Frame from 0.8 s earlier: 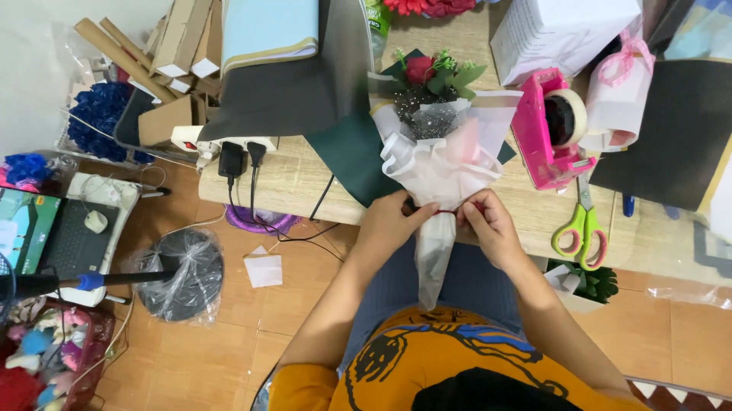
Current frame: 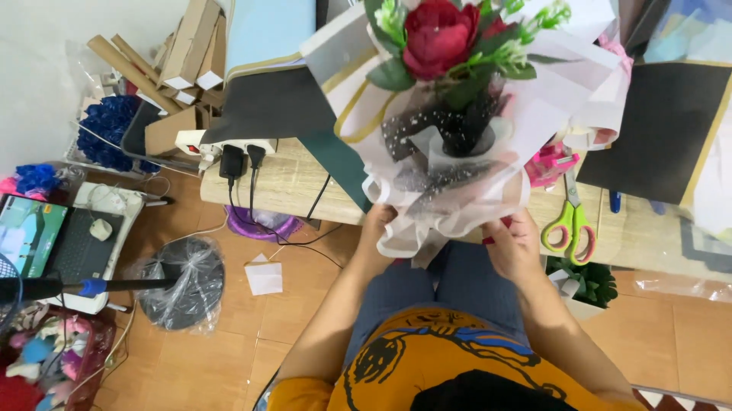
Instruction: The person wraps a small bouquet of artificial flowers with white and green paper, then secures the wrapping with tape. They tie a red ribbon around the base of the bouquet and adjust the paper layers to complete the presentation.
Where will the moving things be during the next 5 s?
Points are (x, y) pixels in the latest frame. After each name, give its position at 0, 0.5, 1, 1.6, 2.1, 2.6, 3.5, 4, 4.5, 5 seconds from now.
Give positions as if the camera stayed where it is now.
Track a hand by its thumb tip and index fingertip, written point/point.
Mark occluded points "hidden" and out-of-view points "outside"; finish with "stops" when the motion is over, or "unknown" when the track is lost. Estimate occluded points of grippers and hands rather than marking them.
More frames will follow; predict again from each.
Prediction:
wrapped red rose bouquet: (452, 131) (420, 71) (417, 84) (446, 88) (487, 95) (493, 86) (437, 159) stops
red ribbon: (491, 239) (433, 237) (533, 183) (645, 123) stops
left hand: (419, 216)/(419, 187) (413, 167)/(381, 137) (414, 178)/(374, 146) (432, 177)/(410, 155) (444, 175)/(448, 162) (467, 193)/(456, 170) (444, 220)/(409, 186) (398, 189)/(393, 208) (401, 182)/(390, 203) (402, 186)/(396, 204)
right hand: (493, 219)/(490, 210) (500, 225)/(501, 221) unknown

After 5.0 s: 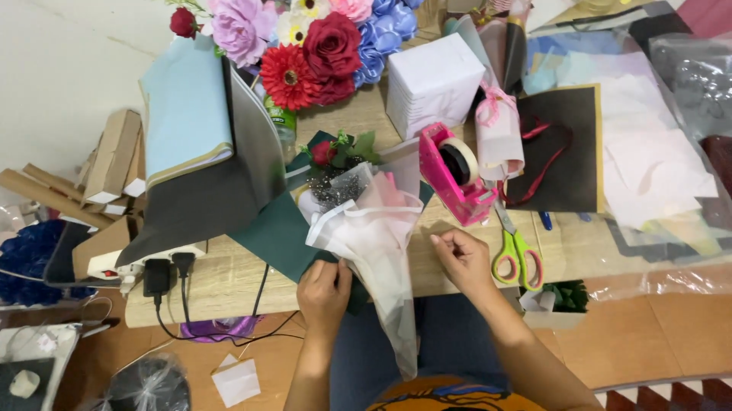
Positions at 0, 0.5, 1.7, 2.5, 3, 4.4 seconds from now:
right hand: (432, 239)/(437, 249) (435, 237)/(438, 248) (426, 242)/(432, 252) (429, 241)/(433, 247) (495, 202)/(496, 198) (591, 107)/(599, 104)

